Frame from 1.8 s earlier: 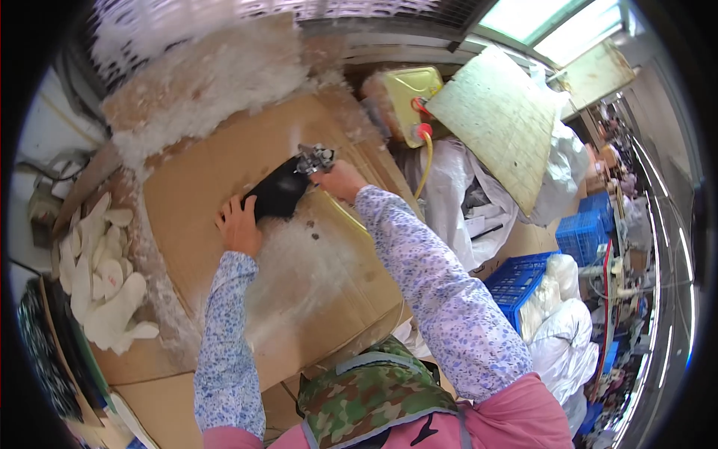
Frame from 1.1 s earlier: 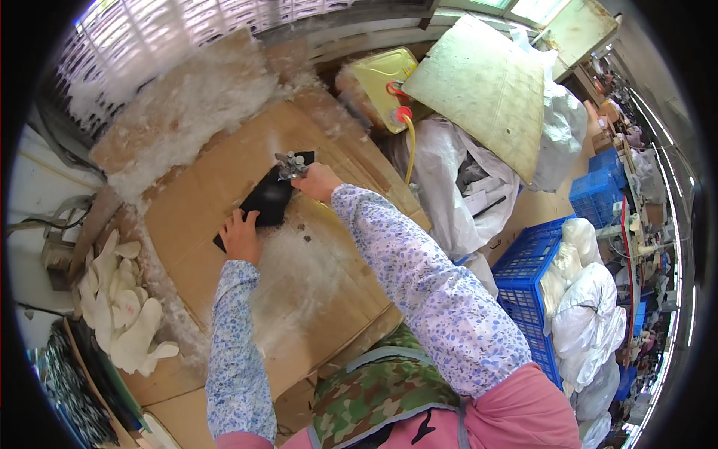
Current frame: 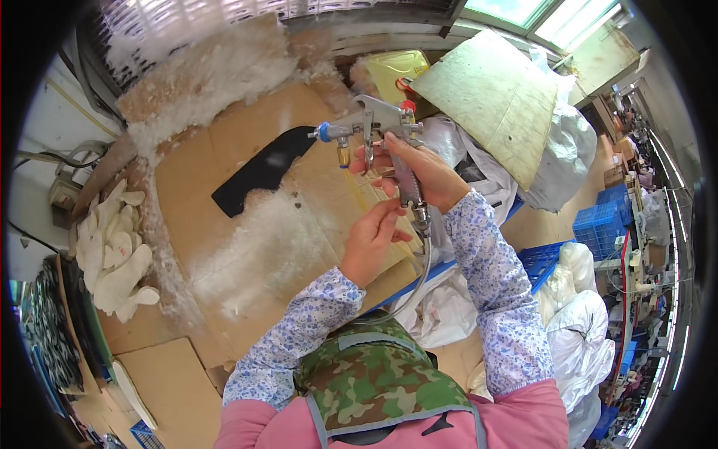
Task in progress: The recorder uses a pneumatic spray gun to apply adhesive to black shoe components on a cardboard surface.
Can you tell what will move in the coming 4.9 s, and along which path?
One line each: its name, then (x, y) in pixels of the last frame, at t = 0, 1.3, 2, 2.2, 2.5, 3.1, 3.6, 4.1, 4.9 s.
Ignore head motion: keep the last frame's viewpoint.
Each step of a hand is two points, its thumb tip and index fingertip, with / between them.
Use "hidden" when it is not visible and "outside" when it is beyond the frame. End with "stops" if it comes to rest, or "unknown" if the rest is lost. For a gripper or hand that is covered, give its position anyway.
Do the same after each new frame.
silver spray gun: (381, 126) (405, 134) (435, 182) (431, 191) (425, 184) (378, 196) (310, 202) (312, 213) (303, 210)
yellow hose: (413, 144) (413, 144) (413, 144) (413, 144) (413, 144) (413, 144) (405, 155) (429, 156) (473, 143)
left hand: (391, 213)/(401, 206) (410, 222)/(414, 216) (433, 169)/(432, 156) (429, 172)/(431, 163) (368, 187)/(378, 165) (423, 280)/(422, 265) (374, 281)/(374, 264) (386, 281)/(382, 266) (376, 286)/(374, 269)
right hand: (390, 133)/(365, 149) (416, 150)/(383, 158) (415, 209)/(399, 209) (413, 218)/(398, 220) (425, 214)/(406, 215) (397, 205)/(379, 195) (402, 112)/(407, 123) (416, 109)/(416, 120) (470, 133)/(471, 149)

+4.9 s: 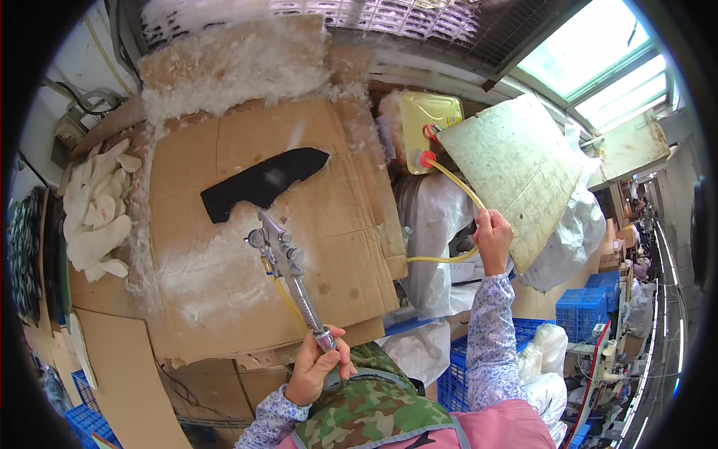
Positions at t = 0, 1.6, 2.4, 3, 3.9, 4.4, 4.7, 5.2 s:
silver spray gun: (283, 251) (304, 248) (307, 244) (302, 243) (314, 243) (319, 243) (322, 241) (310, 253)
yellow hose: (482, 219) (480, 238) (478, 215) (459, 242) (452, 220) (440, 214) (452, 213) (428, 246)
left hand: (336, 351)/(339, 331) (351, 352)/(352, 332) (352, 346)/(354, 328) (347, 337)/(349, 319) unknown
right hand: (483, 209)/(478, 225) (472, 205)/(478, 202) (464, 175)/(458, 164) (440, 165)/(434, 163) (433, 167)/(439, 164) (435, 166)/(432, 163) (436, 164)/(444, 157) (419, 153)/(421, 143)

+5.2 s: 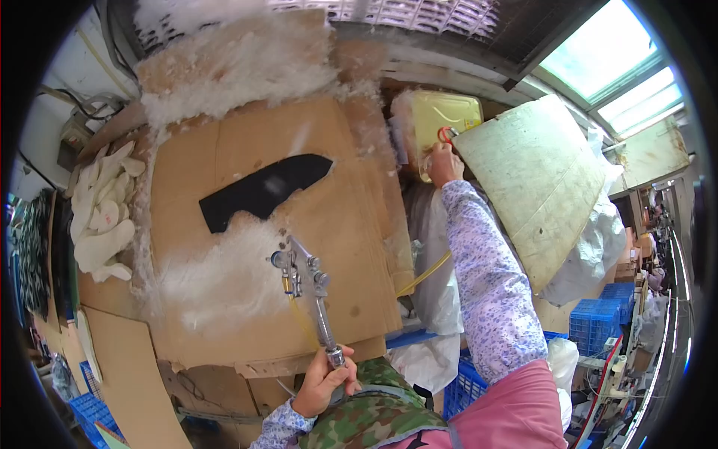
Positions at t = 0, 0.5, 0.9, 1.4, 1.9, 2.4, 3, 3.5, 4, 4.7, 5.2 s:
silver spray gun: (307, 273) (308, 258) (323, 233) (318, 236) (331, 260) (340, 270) (345, 272) (366, 231) (291, 194) (284, 189) (281, 190)
yellow hose: (440, 263) (448, 264) (448, 264) (448, 264) (448, 264) (459, 232) (448, 224) (455, 219) stops
left hand: (345, 369)/(348, 352) (352, 354)/(353, 335) (357, 320)/(359, 304) (350, 330)/(354, 313) (360, 360)/(363, 342) (366, 374)/(369, 357) (372, 372)/(375, 354) (386, 331)/(386, 322) (266, 249)/(270, 238) (247, 216)/(256, 205) (250, 215)/(258, 206)
right hand: (435, 159)/(438, 148) (425, 130)/(447, 112) (411, 121)/(443, 96) (411, 129)/(445, 102) (419, 136)/(448, 112) (453, 174)/(457, 174) (452, 176)/(461, 178) (355, 262)/(346, 257) (282, 214)/(286, 229) (276, 207)/(286, 223) (278, 208)/(287, 223)

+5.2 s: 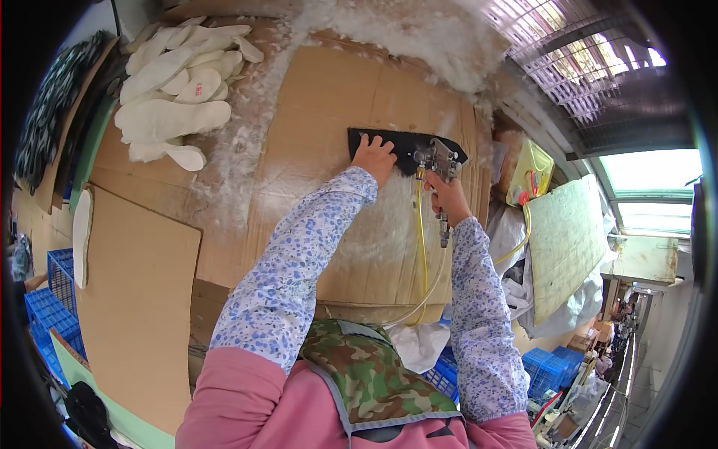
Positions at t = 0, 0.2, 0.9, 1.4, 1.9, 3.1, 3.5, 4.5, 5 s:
right hand: (429, 173)/(430, 188) (429, 172)/(430, 187) (429, 173)/(431, 187) (431, 173)/(433, 187) (431, 176)/(431, 182) (436, 170)/(435, 176) (433, 170)/(432, 176) (444, 173)/(436, 179) (434, 171)/(433, 183)

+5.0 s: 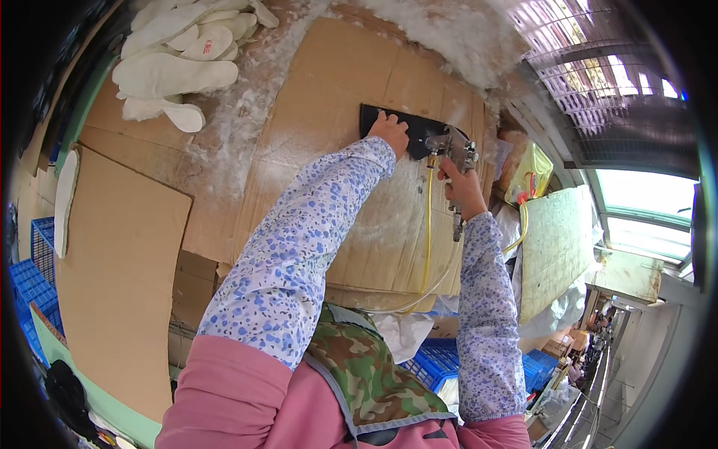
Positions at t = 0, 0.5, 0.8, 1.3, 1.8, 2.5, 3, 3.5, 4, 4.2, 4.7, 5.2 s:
silver spray gun: (455, 149) (459, 150) (460, 152) (463, 154) (464, 154) (466, 154) (466, 156) (467, 159) (474, 159) (458, 154) (451, 155) (450, 153)
left hand: (397, 144)/(399, 141) (397, 143)/(398, 142) (396, 143)/(399, 141) (396, 143)/(398, 141) (396, 143)/(398, 141) (396, 143)/(398, 141) (398, 142)/(399, 140) (397, 143)/(397, 140) (395, 137)/(406, 134) (384, 137)/(393, 134) stops

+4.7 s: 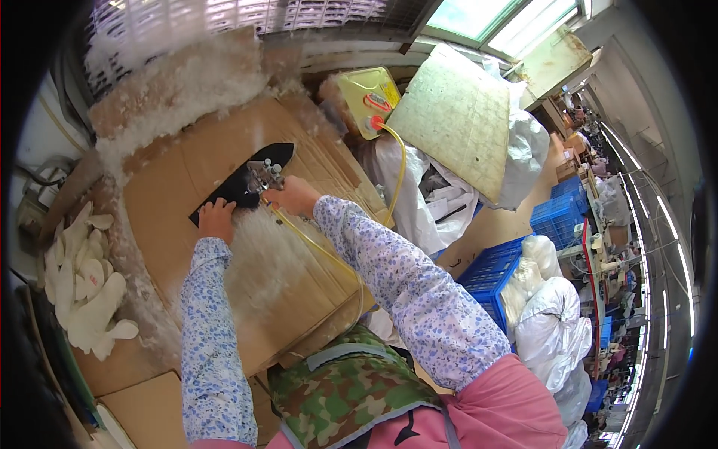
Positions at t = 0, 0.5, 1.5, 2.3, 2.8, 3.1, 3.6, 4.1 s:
left hand: (225, 216)/(233, 203) (224, 217)/(233, 202) (223, 216)/(232, 202) (223, 218)/(231, 203) (224, 218)/(232, 203) (222, 219)/(231, 203) (221, 222)/(229, 210) (314, 293)/(315, 268)

